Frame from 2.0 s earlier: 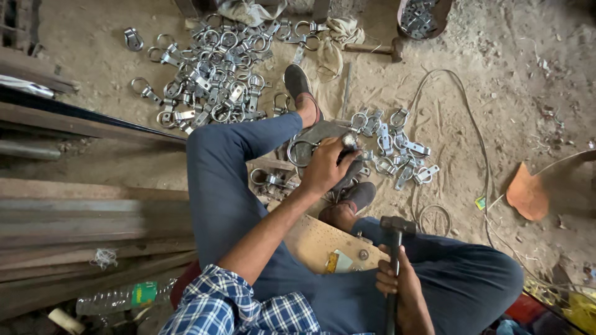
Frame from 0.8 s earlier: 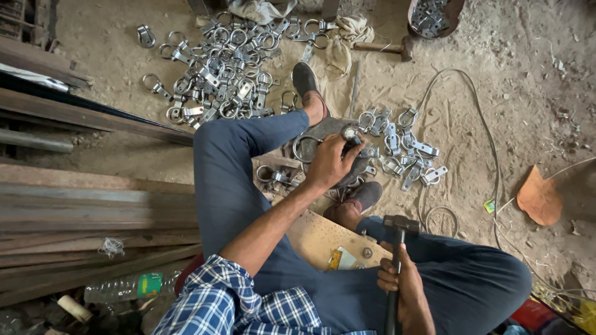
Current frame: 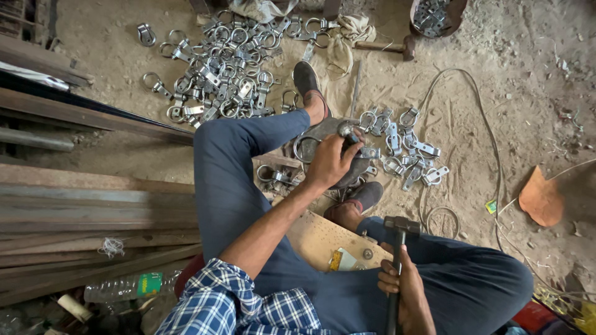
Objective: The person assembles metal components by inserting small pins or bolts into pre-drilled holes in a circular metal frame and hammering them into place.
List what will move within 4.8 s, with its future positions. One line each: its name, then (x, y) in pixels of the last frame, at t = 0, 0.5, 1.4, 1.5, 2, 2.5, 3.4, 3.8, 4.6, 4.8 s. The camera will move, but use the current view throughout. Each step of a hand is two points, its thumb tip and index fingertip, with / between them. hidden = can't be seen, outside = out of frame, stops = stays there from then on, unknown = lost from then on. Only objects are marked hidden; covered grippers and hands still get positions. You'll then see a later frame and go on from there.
small steel-handled hammer: (399, 247) (395, 245) (397, 253) (396, 252) (398, 250) (397, 252) (390, 246) (435, 180) (391, 257) (391, 255)
steel punch: (349, 136) (327, 132) (325, 136) (334, 141) (339, 140) (338, 141) (360, 146) (358, 152) (360, 145) (357, 149)
left hand: (360, 144)/(359, 139) (339, 142)/(341, 138) (338, 144)/(339, 137) (346, 147)/(347, 140) (353, 150)/(353, 141) (355, 149)/(355, 143) (365, 155)/(363, 145) (361, 157)/(358, 151) stops
right hand: (402, 247)/(381, 246) (399, 246)/(379, 245) (399, 245)/(379, 243) (398, 245)/(379, 242) (400, 245)/(380, 243) (400, 245)/(380, 242) (393, 239)/(372, 243) (401, 187)/(400, 183) (396, 254)/(379, 254) (396, 251)/(378, 251)

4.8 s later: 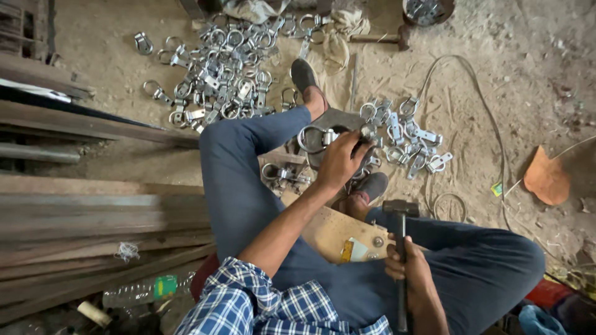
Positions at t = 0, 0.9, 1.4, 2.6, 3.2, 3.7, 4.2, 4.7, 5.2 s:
small steel-handled hammer: (401, 240) (402, 235) (401, 237) (420, 251) (420, 247) (407, 229) (457, 175) (403, 235) (402, 240)
steel punch: (364, 138) (349, 134) (361, 139) (347, 129) (354, 134) (367, 145) (368, 146) (364, 140) (342, 135)
left hand: (370, 143)/(366, 138) (365, 138)/(363, 131) (371, 143)/(368, 137) (359, 134)/(360, 129) (367, 140)/(367, 133) (367, 151)/(370, 136) (366, 152)/(366, 140) (368, 148)/(365, 141) (356, 143)/(358, 138)
right hand: (406, 236)/(388, 238) (407, 233)/(389, 231) (407, 235)/(390, 236) (428, 255)/(407, 253) (429, 247)/(408, 248) (406, 236)/(392, 240) (406, 191)/(413, 179) (406, 246)/(392, 253) (403, 239)/(390, 248)

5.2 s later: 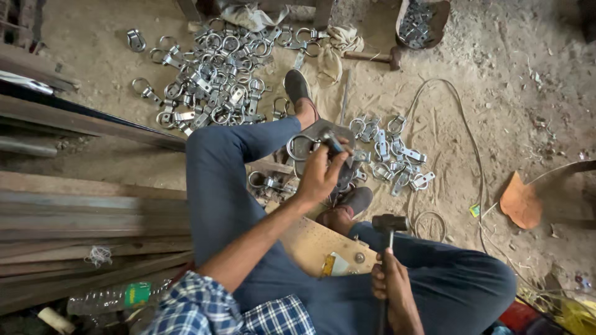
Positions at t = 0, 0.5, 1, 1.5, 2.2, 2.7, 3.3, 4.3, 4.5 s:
small steel-handled hammer: (387, 249) (404, 211) (379, 159) (378, 166) (378, 167) (381, 167) (383, 164) (382, 170) (392, 178)
steel punch: (332, 143) (263, 109) (284, 124) (283, 131) (255, 108) (321, 150) (334, 150) (351, 155) (350, 155)
steel swivel ring with flat bracket: (318, 146) (318, 146) (329, 149) (331, 153) (329, 150) (335, 151) (337, 152) (324, 151) (322, 144)
left hand: (345, 152)/(349, 147) (274, 107)/(281, 115) (301, 134)/(295, 137) (301, 140)/(297, 137) (266, 114)/(267, 110) (335, 159)/(339, 147) (346, 155)/(349, 148) (358, 159)/(359, 151) (356, 159)/(357, 147)
right hand: (388, 249)/(375, 257) (385, 216)/(382, 220) (357, 161)/(372, 160) (357, 169)/(367, 166) (369, 162)/(365, 169) (368, 158)/(366, 170) (370, 160)/(368, 167) (377, 168)/(373, 173) (392, 184)/(385, 186)

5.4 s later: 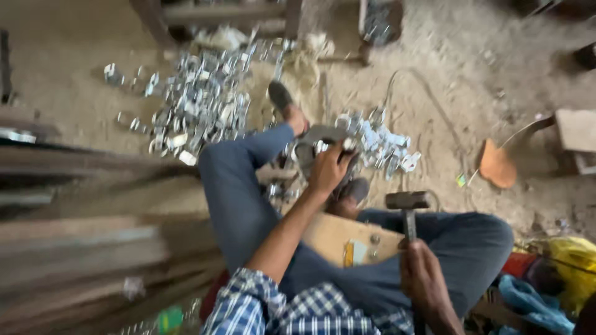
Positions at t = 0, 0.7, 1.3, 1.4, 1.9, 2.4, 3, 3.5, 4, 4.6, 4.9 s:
small steel-handled hammer: (410, 228) (405, 246) stops
right hand: (418, 250)/(404, 257) (413, 256)/(398, 262) (405, 256)/(393, 257) (406, 254)/(393, 256) stops

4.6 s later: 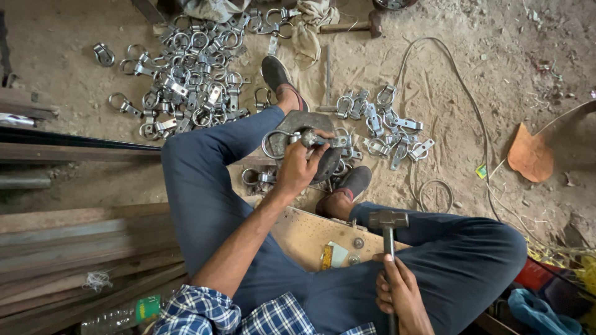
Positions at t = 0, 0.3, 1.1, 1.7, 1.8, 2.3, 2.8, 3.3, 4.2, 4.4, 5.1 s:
small steel-handled hammer: (388, 247) (388, 247) (377, 198) (558, 222) (508, 232) (386, 242) (383, 235) (382, 232) (380, 234) (379, 225) (371, 54)
steel punch: (314, 140) (326, 143) (331, 146) (338, 146) (339, 146) (333, 139) (328, 139) (324, 139) (322, 140) (322, 139) (322, 145)
left hand: (327, 143)/(329, 137) (331, 149)/(331, 138) (335, 154)/(332, 138) (336, 153)/(334, 141) (337, 152)/(336, 140) (336, 144)/(333, 130) (334, 145)/(329, 132) (333, 144)/(331, 131) (333, 144)/(331, 135) (332, 144)/(332, 136) (333, 149)/(331, 141)
right hand: (386, 258)/(373, 261) (391, 259)/(375, 261) (377, 214)/(373, 215) (394, 203)/(405, 193) (382, 201)/(395, 190) (391, 255)/(377, 259) (385, 242)/(374, 248) (383, 238)/(371, 245) (381, 239)/(370, 247) (382, 233)/(369, 236) (381, 79)/(381, 59)

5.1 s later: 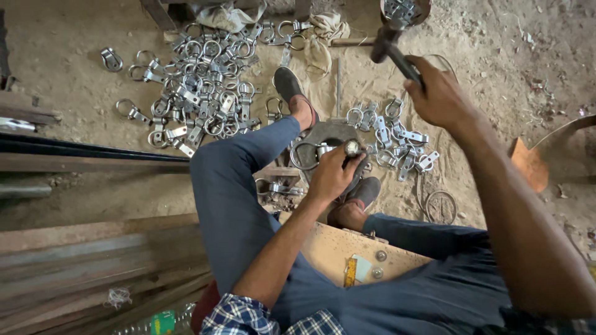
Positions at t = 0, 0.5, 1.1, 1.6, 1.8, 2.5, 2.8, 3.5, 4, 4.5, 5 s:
small steel-handled hammer: (400, 63) (378, 82) (350, 112) (309, 113) (299, 99) (352, 103) (420, 194) (421, 227) (421, 231) (418, 228) (413, 224)
steel punch: (351, 152) (347, 150) (350, 151) (350, 151) (352, 150) (348, 151) (332, 131) (296, 116) (380, 167) (316, 140) (275, 152)
steel swivel ring with flat bracket: (325, 153) (325, 153) (325, 153) (325, 153) (325, 153) (325, 153) (325, 153) (342, 162) (349, 174) (344, 176) (328, 165)
left hand: (363, 156)/(360, 148) (362, 158)/(362, 151) (361, 156)/(361, 149) (362, 158)/(362, 150) (363, 159)/(364, 151) (360, 159)/(362, 155) (343, 143)/(342, 133) (304, 128)/(294, 115) (376, 148)/(370, 150) (329, 150)/(319, 135) (296, 165)/(281, 156)
right hand: (410, 88)/(408, 69) (384, 94)/(371, 76) (362, 120)/(343, 111) (323, 114)/(298, 105) (331, 102)/(310, 100) (370, 123)/(355, 94) (422, 222)/(429, 192) (419, 245)/(424, 213) (419, 249)/(427, 215) (417, 242)/(420, 213) (413, 241)/(416, 211)

